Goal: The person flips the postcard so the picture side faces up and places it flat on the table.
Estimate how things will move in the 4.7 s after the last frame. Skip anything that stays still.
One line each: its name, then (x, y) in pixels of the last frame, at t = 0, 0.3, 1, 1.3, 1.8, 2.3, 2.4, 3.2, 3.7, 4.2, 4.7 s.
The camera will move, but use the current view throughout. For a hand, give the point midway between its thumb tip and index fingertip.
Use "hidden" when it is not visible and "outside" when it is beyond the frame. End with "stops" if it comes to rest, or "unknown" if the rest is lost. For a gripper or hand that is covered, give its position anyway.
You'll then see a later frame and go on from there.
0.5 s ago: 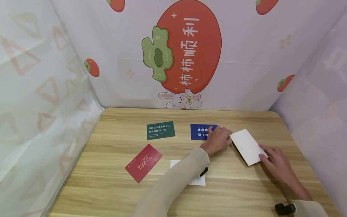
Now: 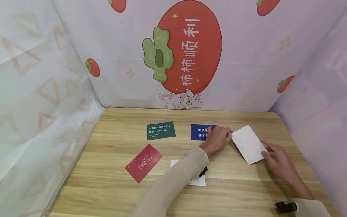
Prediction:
green postcard with white back: (249, 145) (250, 143) (250, 140) (251, 141) (251, 143) (252, 146) (252, 147) (251, 149) (251, 152) stops
left hand: (233, 134) (234, 134) (234, 134) (235, 136) (237, 139) (237, 142) (237, 143) (235, 147) (237, 150) stops
right hand: (264, 147) (266, 147) (268, 146) (269, 148) (270, 150) (271, 153) (272, 154) (265, 157) (264, 160) stops

